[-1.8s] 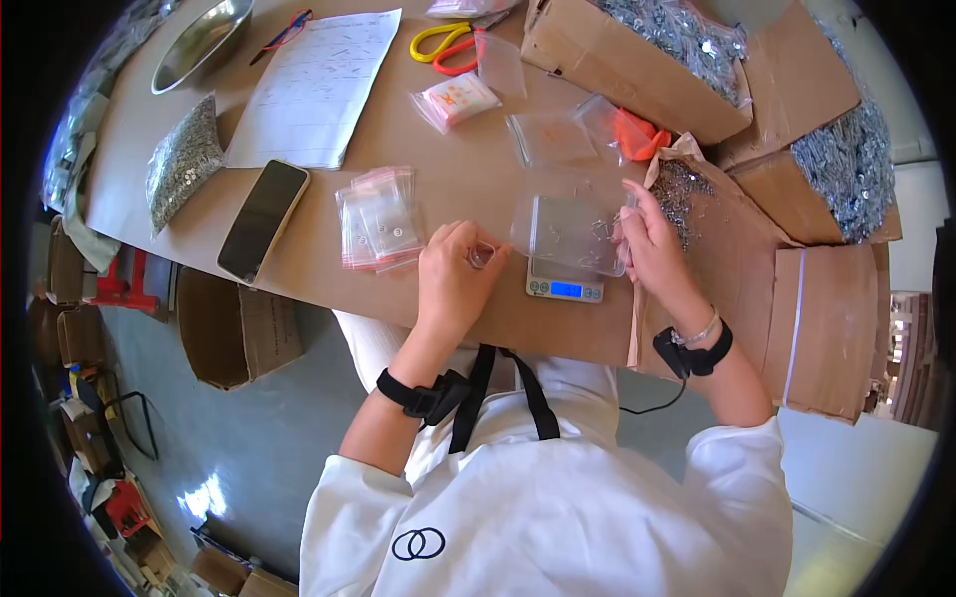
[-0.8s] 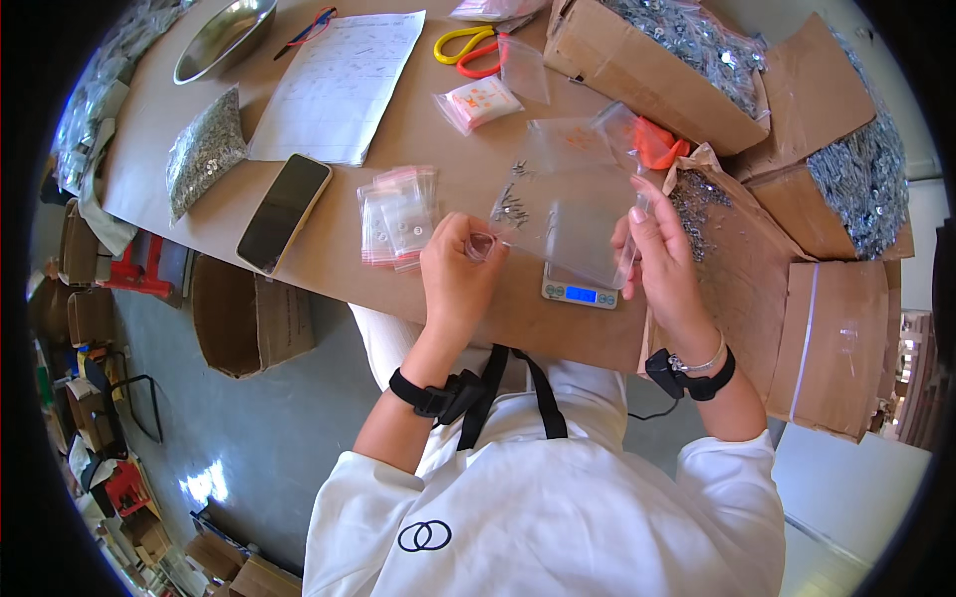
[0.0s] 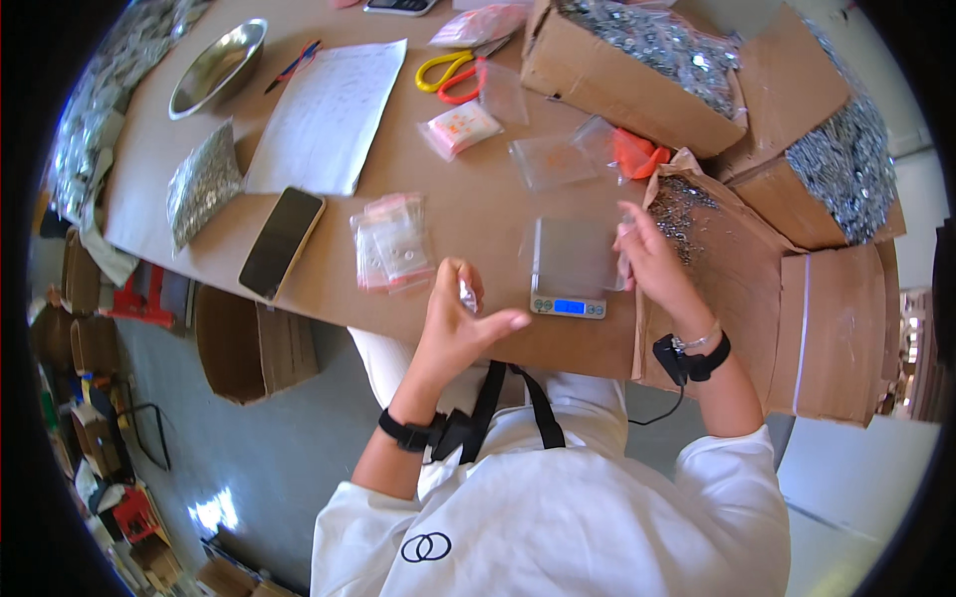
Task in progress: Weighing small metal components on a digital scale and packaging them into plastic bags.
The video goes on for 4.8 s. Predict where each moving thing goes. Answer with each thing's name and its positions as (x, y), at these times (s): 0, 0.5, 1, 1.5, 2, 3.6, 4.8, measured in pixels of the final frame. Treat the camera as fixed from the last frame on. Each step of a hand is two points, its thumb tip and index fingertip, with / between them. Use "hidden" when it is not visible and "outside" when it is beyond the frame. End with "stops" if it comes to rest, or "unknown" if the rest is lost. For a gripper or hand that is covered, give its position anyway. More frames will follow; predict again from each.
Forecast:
small clear zip bag: (468, 296) (509, 322) (523, 341) (508, 387) hidden hidden hidden
small clear zip bag: hidden hidden hidden hidden hidden (428, 327) (458, 307)
bunch of small metal screws: (502, 290) (519, 332) hidden hidden hidden hidden hidden
left hand: (524, 312)/(472, 286) (485, 332)/(484, 298) (514, 343)/(512, 338) (507, 388)/(504, 385) (475, 359)/(479, 350) (429, 330)/(443, 316) (477, 306)/(469, 297)
right hand: (624, 226)/(622, 202) (531, 321)/(534, 311) (569, 349)/(573, 342) (595, 346)/(589, 337) (673, 205)/(672, 184) (617, 228)/(600, 222) (649, 229)/(634, 224)

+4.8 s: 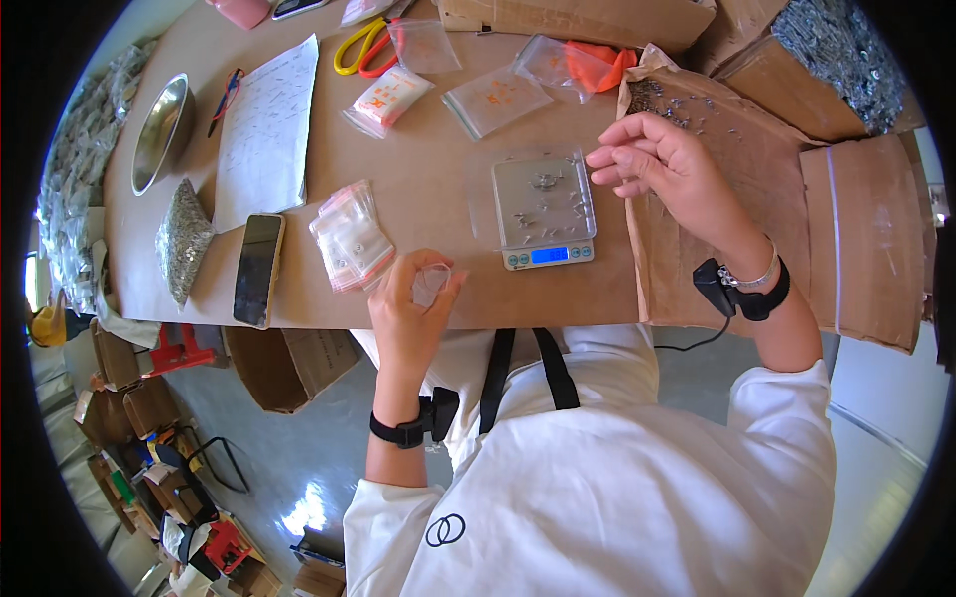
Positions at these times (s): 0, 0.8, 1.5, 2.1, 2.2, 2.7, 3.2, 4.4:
clear plastic weighing tray: (536, 200) (536, 200) (543, 192) (512, 193) (513, 193) (535, 199) stops
small clear zip bag: (430, 285) (425, 275) (454, 254) (474, 245) (471, 246) (467, 290) (515, 310) (502, 337)
bunch of small metal screws: (545, 201) (545, 201) (550, 190) (471, 246) (468, 248) (490, 277) (517, 313) hidden
left hand: (451, 278)/(438, 272) (453, 259)/(431, 268) (470, 243)/(455, 242) (496, 241)/(470, 247) (498, 238)/(468, 249) (450, 288)/(468, 270) (497, 309)/(497, 304) (493, 341)/(494, 335)
right hand: (616, 150)/(600, 148) (624, 134)/(610, 134) (593, 165)/(590, 131) (575, 175)/(575, 102) (577, 172)/(576, 101) (559, 217)/(572, 171) (543, 305)/(544, 293) (671, 169)/(681, 138)

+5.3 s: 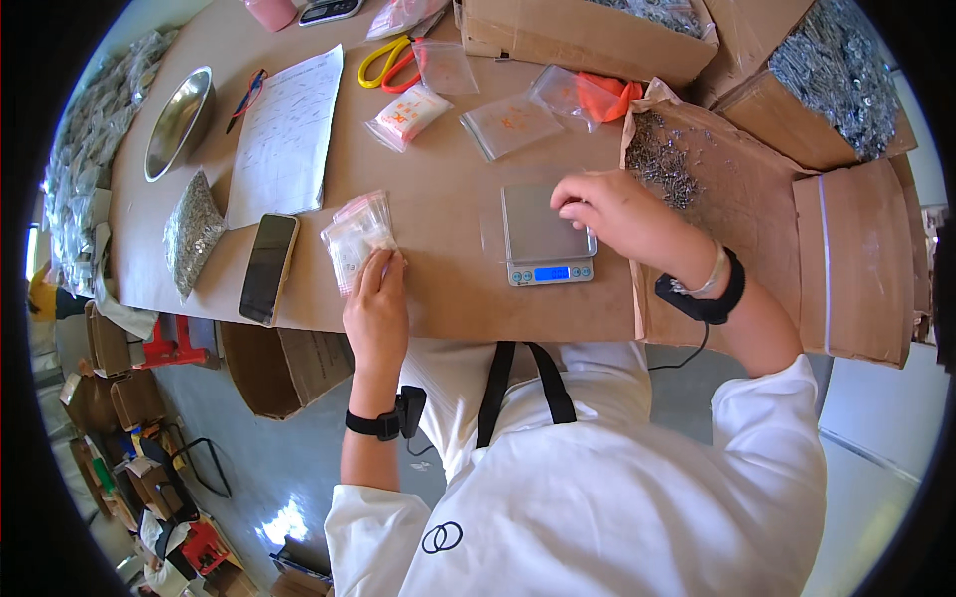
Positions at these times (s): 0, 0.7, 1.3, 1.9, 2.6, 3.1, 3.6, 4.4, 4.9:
small clear zip bag: (373, 257) (395, 296) (407, 290) (409, 316) (421, 312) (422, 298) stops
bunch of small metal screws: (565, 209) (548, 229) stops
left hand: (397, 276)/(397, 254) (401, 292)/(409, 277) (429, 299)/(417, 298) (426, 297)/(415, 297) (434, 303)/(428, 288) (442, 282)/(427, 287) (437, 283)/(427, 287) (443, 278)/(430, 283) (447, 279)/(433, 286)
right hand: (570, 208)/(565, 204) (637, 189)/(636, 186) (600, 220)/(598, 214) (644, 174)/(644, 160) (571, 208)/(563, 203) (650, 138)/(631, 139) (589, 190)/(598, 182) (555, 217)/(563, 212) (643, 186)/(649, 185)

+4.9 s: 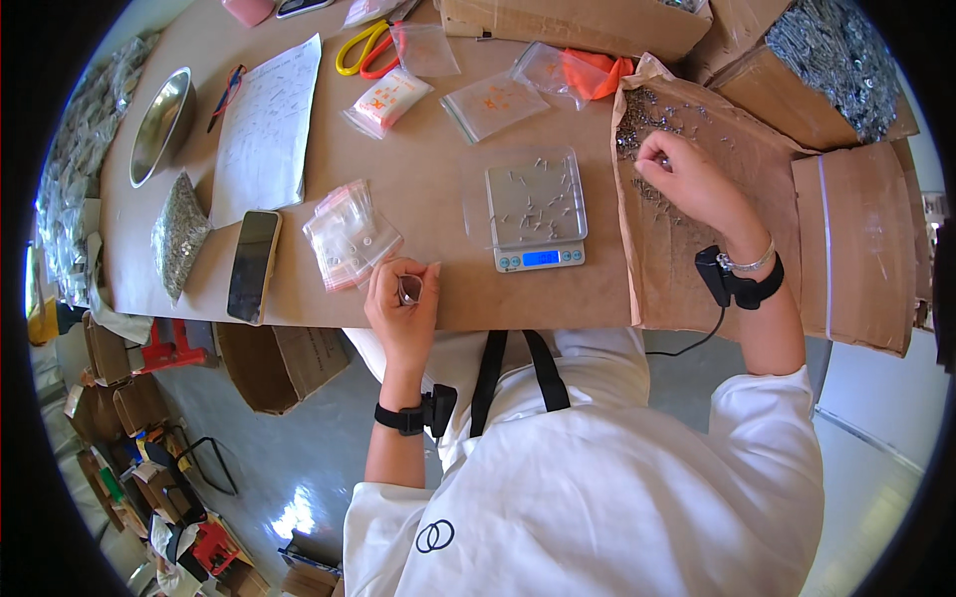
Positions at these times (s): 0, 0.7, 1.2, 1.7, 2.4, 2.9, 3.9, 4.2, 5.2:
small clear zip bag: (409, 290) (428, 270) (420, 281) (425, 283) (401, 340) (396, 388) (391, 469) (460, 399) (493, 341)
left hand: (434, 267)/(419, 275) (453, 252)/(440, 261) (446, 260)/(431, 270) (448, 264)/(433, 269) (431, 323)/(408, 337) outside (411, 460)/(397, 469) (486, 389)/(462, 384) (523, 352)/(504, 338)
right hand: (637, 165)/(643, 164) (565, 177)/(583, 176) (587, 135)/(587, 134) (627, 140)/(636, 134) (563, 338)/(555, 319) (495, 380)/(482, 371) (488, 386)/(471, 372) (484, 436)/(449, 413) (596, 346)/(581, 316)

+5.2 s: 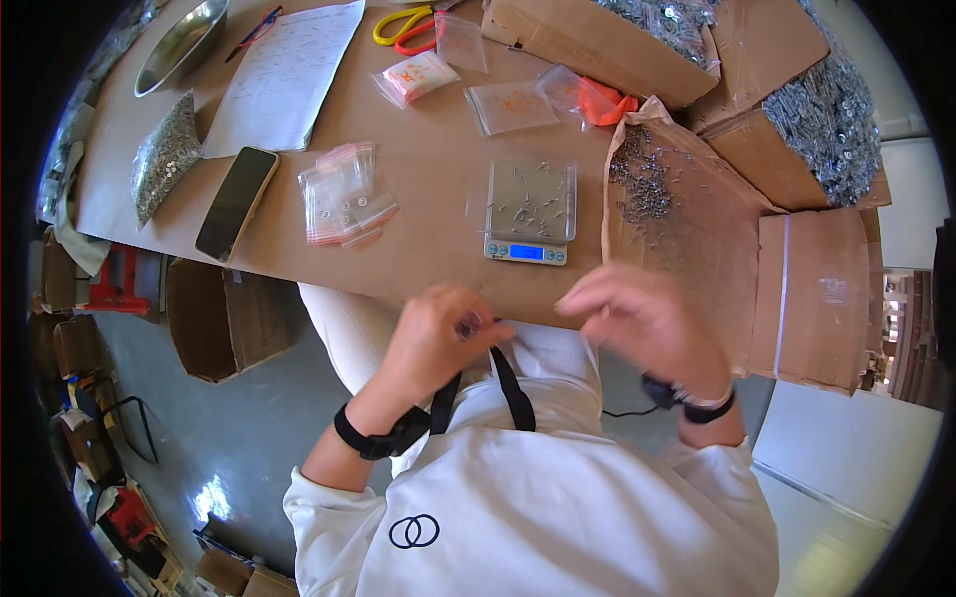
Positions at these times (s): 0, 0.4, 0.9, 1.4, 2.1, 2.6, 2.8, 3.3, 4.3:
clear plastic weighing tray: (526, 201) (526, 200) (527, 184) (529, 172) (531, 200) stops
small clear zip bag: (469, 324) (427, 239) (462, 227) (469, 221) (499, 265) (515, 275) (519, 288) (504, 321) hidden
bunch of small metal screws: (532, 210) (532, 210) (532, 197) (473, 222) hidden hidden hidden hidden hidden
left hand: (497, 339)/(481, 322) (453, 235)/(436, 233) (484, 228)/(466, 225) (484, 234)/(468, 221) (506, 299)/(481, 229) (489, 289)/(490, 272) (492, 295)/(492, 282) (505, 321)/(495, 314) (450, 325)/(452, 311)
right hand: (584, 329)/(571, 301) (567, 186)/(578, 184) (590, 170)/(589, 144) (589, 161)/(598, 113) (505, 276)/(517, 249) (537, 287)/(541, 268) (539, 297)/(546, 282) (522, 330)/(536, 315) (620, 127)/(620, 124)

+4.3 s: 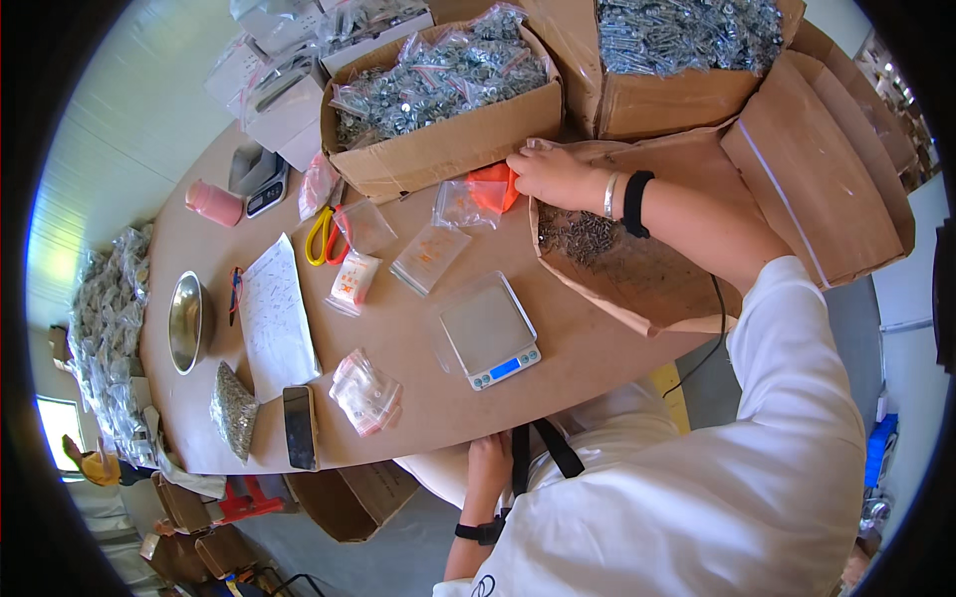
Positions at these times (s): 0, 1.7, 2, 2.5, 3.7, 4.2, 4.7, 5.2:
small clear zip bag: hidden (368, 388) (383, 382) (369, 406) (421, 432) (415, 430) (422, 400) (428, 399)
flattened cardboard box with loose screws: (695, 209) (661, 234) stops
left hand: (506, 431)/(502, 419) (403, 400)/(395, 376) (412, 399)/(404, 377) (382, 411)/(385, 392) (436, 421)/(423, 421) (430, 417)/(419, 414) (434, 387)/(422, 386) (440, 386)/(430, 388)
right hand: (529, 189)/(528, 184) (511, 315)/(498, 307) (506, 301)/(505, 299) (487, 247)/(471, 259) (542, 262)/(535, 258) (508, 279)/(500, 280) (558, 221)/(547, 231) (509, 276)/(505, 275)

